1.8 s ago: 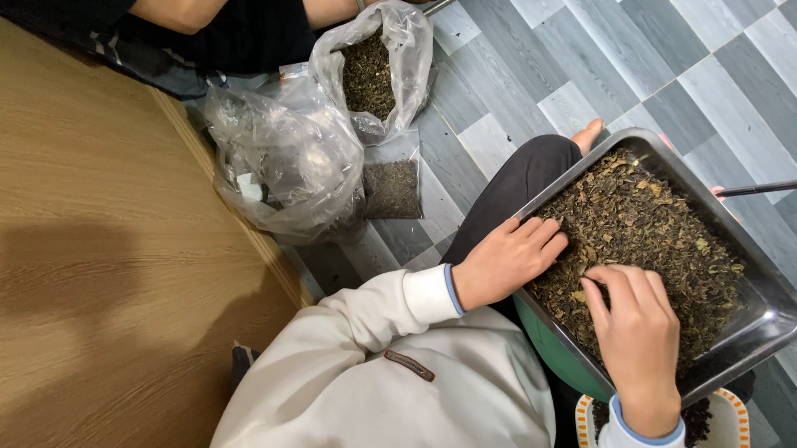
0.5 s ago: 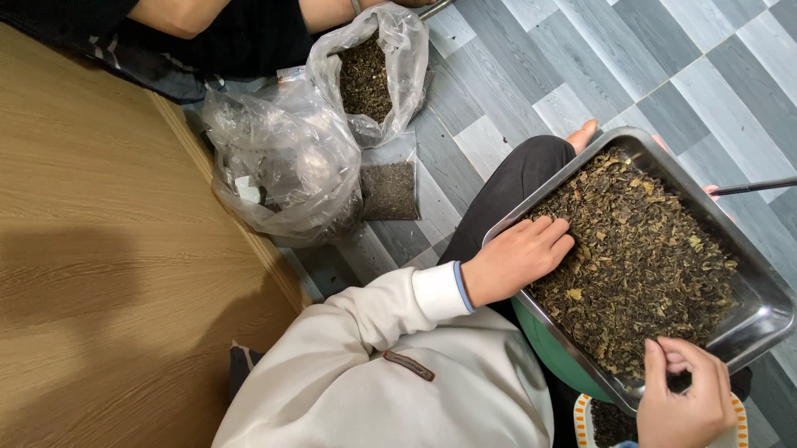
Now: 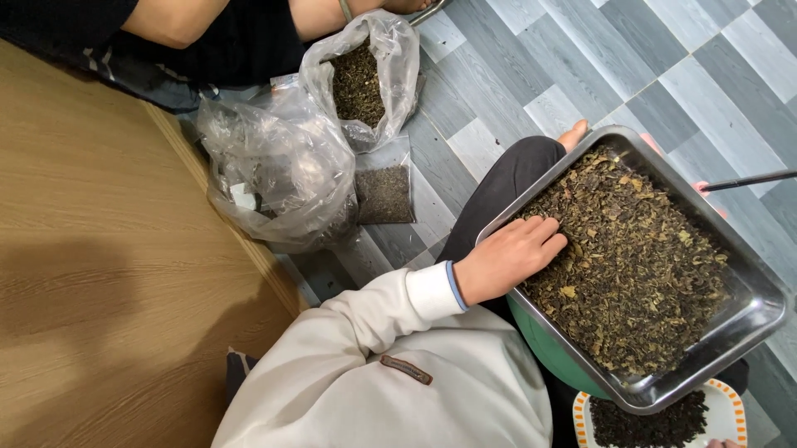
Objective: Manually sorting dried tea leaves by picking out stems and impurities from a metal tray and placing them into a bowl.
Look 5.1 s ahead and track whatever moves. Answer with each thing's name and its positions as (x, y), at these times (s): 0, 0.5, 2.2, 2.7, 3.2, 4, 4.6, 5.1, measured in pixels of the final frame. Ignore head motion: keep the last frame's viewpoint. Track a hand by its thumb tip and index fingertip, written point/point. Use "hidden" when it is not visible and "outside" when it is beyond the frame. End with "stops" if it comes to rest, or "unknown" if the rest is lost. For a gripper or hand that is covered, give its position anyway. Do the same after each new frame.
left hand: (543, 241)/(547, 251) (539, 245)/(551, 249) (562, 184)/(557, 190) (563, 201)/(560, 202) (559, 208)/(561, 217) (528, 244)/(546, 243) (537, 246)/(554, 241) (551, 236)/(552, 241)

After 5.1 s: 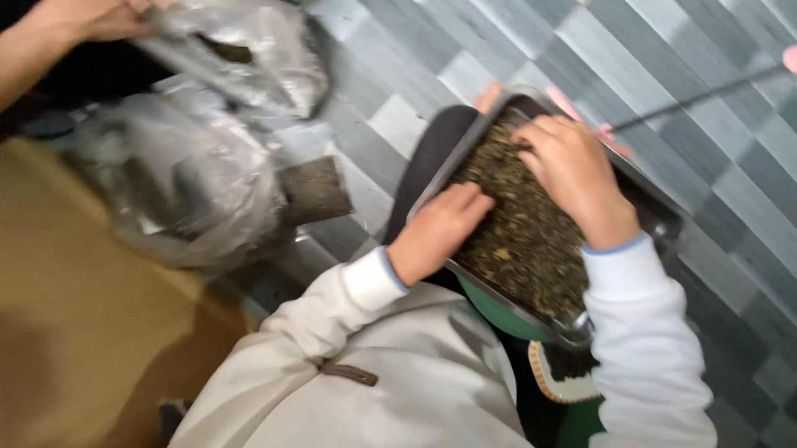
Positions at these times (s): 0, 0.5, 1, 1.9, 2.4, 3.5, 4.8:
left hand: (482, 204)/(485, 209) (481, 217)/(494, 210) (481, 216)/(492, 213) (477, 222)/(487, 215) (471, 219)/(482, 218) (574, 239)/(574, 234) (612, 311)/(618, 300)
right hand: (522, 158)/(518, 141) (501, 171)/(506, 135) (520, 153)/(524, 129) (525, 147)/(529, 125) (505, 169)/(508, 152) (583, 232)/(576, 223) (609, 299)/(616, 295)

